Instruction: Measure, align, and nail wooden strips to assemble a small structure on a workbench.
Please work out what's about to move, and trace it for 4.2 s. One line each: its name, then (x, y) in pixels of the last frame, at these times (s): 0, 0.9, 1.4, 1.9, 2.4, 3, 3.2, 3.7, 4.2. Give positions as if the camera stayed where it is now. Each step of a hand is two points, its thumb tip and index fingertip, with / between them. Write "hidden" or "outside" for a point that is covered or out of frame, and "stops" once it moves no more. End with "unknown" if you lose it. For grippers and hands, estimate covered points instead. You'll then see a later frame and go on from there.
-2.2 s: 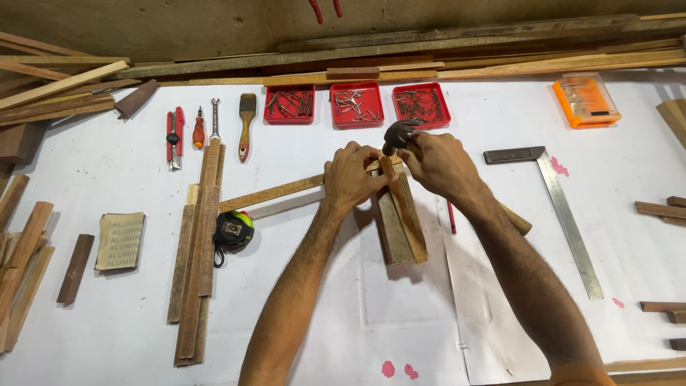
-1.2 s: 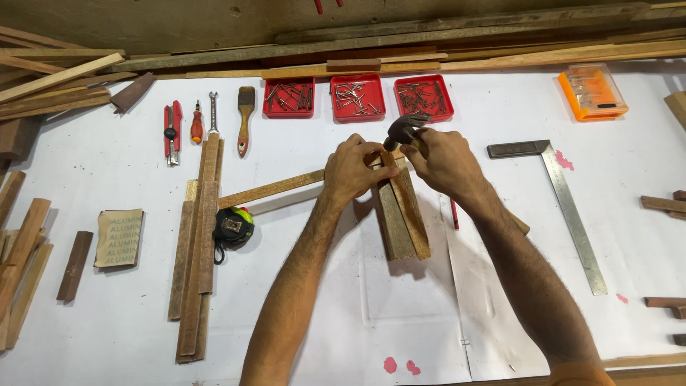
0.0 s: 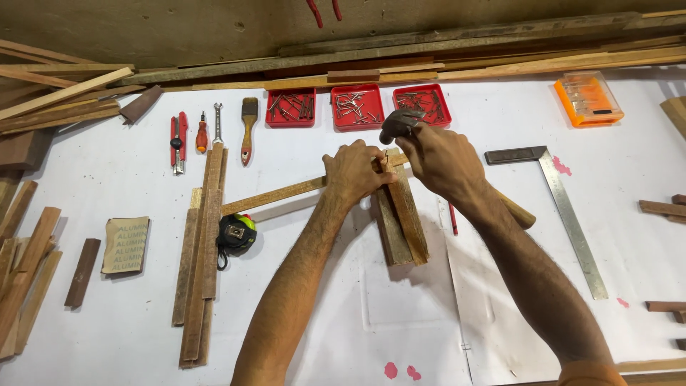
claw hammer with wooden handle: (457, 168) (456, 169) (453, 173) (454, 177) (455, 181) (456, 178) (459, 177) (465, 192) (487, 242)
long thin wooden strip: (312, 184) (312, 183) (312, 183) (312, 183) (312, 184) (310, 183) (311, 182) (308, 186) (324, 236)
short wooden strip: (407, 210) (408, 209) (408, 209) (408, 211) (407, 212) (406, 213) (407, 211) (401, 212) (411, 241)
left hand: (399, 182)/(381, 166) (398, 179)/(381, 165) (399, 180)/(382, 159) (399, 181)/(380, 160) (399, 180)/(377, 166) (398, 180)/(382, 161) (398, 180)/(380, 163) (396, 182)/(381, 158) (404, 214)/(381, 186)
right hand: (402, 142)/(414, 140) (398, 144)/(406, 136) (396, 150)/(402, 140) (394, 158)/(407, 150) (396, 167)/(411, 159) (393, 166)/(403, 154) (401, 156)/(410, 148) (420, 169)/(427, 164) (459, 201)/(469, 195)

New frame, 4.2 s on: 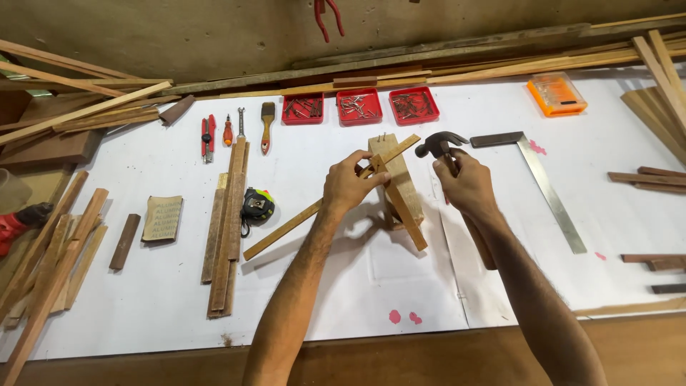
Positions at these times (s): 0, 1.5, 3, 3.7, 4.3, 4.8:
claw hammer with wooden handle: (462, 198) (486, 186) (404, 120) (434, 123) (411, 117) (408, 127)
long thin wooden strip: (326, 200) (336, 189) (336, 188) (335, 190) (336, 190) (337, 196)
short wooden strip: (399, 203) (409, 205) (410, 212) (410, 209) (411, 213) (414, 213)
left hand: (392, 177)/(373, 159) (401, 178)/(388, 160) (397, 178)/(380, 167) (402, 185)/(387, 167) (402, 187)/(386, 165) (405, 194)/(392, 142)
right hand: (436, 164)/(445, 162) (468, 147)/(463, 150) (393, 134)/(400, 146) (414, 124)/(415, 138) (392, 111)/(399, 131) (393, 119)/(400, 137)

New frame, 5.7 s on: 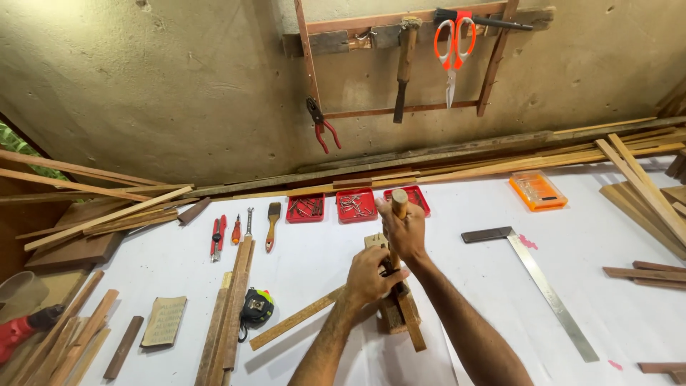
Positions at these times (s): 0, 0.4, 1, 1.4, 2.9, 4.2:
claw hammer with wooden handle: (398, 227) (405, 237) (411, 234) (414, 243) (435, 296) (421, 296)
long thin wooden strip: (330, 298) (327, 302) (326, 304) (324, 311) (335, 303) (315, 259)
short wooden strip: (407, 311) (408, 315) (409, 314) (412, 319) (404, 316) (396, 301)
left hand: (408, 272)/(391, 267) (409, 275)/(393, 269) (402, 278)/(393, 253) (390, 268)/(396, 254) (397, 248)/(400, 236) (353, 237)/(351, 236)
right hand: (380, 202)/(387, 221) (394, 208)/(400, 226) (397, 213)/(402, 225) (398, 235)/(410, 254) (413, 287)/(404, 246) (392, 291)/(406, 282)

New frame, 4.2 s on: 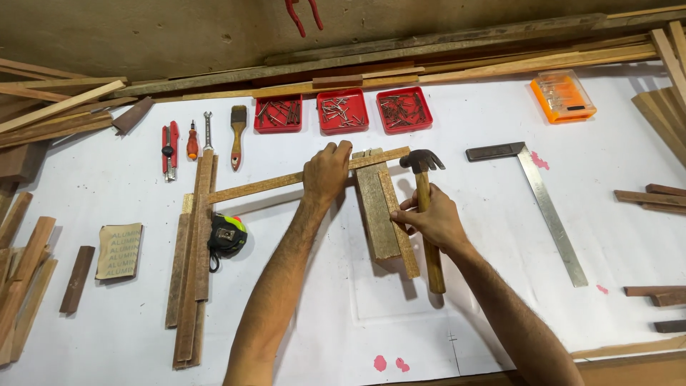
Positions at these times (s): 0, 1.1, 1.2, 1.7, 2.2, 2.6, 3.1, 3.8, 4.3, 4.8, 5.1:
claw hammer with wooden handle: (428, 218) (414, 196) (414, 196) (421, 198) (416, 199) (414, 199) (414, 198) (413, 200) (412, 199) (412, 200) (416, 197)
long thin wooden strip: (305, 176) (312, 177) (311, 175) (308, 181) (305, 195) (303, 195) (303, 195) (301, 195) (302, 194) stops
short wooden strip: (399, 222) (384, 204) (384, 204) (395, 208) (390, 211) stops
left hand: (350, 150)/(347, 148) (362, 147)/(359, 144) (367, 142)/(365, 140) (360, 155)/(360, 157) (353, 159)/(353, 159) (352, 159)/(352, 158) (353, 159)/(352, 159) (363, 161)/(363, 159) (362, 162)/(360, 161) stops
right hand: (395, 212)/(411, 202) (386, 189)/(400, 176) (385, 188)/(400, 176) (393, 193)/(405, 181) (388, 196)/(398, 184) (386, 197)/(397, 186) (387, 195)/(396, 185) (386, 197)/(396, 186) (385, 196)/(396, 186) (384, 196)/(395, 186) (389, 180)/(397, 176)

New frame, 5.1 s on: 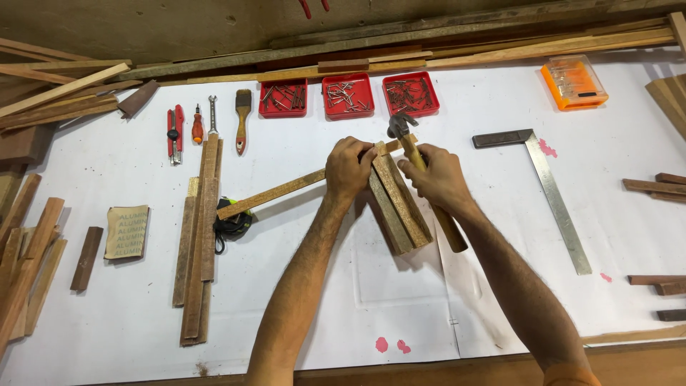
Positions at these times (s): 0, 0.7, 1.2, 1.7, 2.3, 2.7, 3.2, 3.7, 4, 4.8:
claw hammer with wooden handle: (428, 181) (428, 172) (430, 173) (429, 175) (430, 177) (434, 162) (433, 163) (435, 165) (430, 179) (446, 165)
right hand: (400, 164)/(408, 160) (397, 153)/(401, 151) (397, 154)/(402, 154) (398, 155)/(403, 153) (398, 156)/(404, 154) (405, 140)/(411, 142) (404, 139)/(410, 144) (404, 141)/(411, 145) (398, 156)/(402, 154) (419, 142)/(425, 140)

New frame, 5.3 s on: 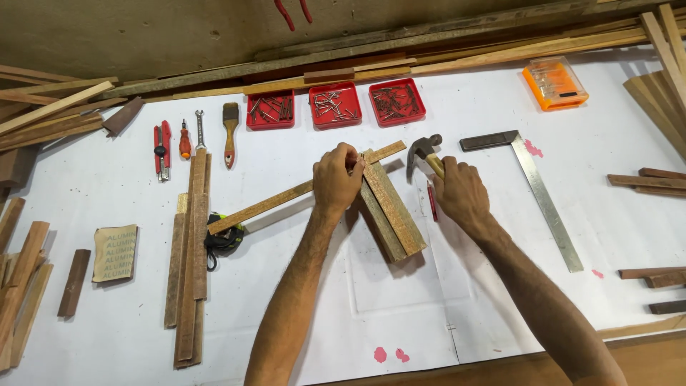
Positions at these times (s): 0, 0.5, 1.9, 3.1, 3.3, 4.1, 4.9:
long thin wooden strip: (309, 187) (311, 191) (313, 196) stops
short wooden strip: (393, 207) (397, 207) (394, 187) (391, 196) stops
right hand: (432, 177)/(444, 167) (427, 176)/(438, 165) (390, 190)/(392, 179) (387, 195)/(387, 177) stops

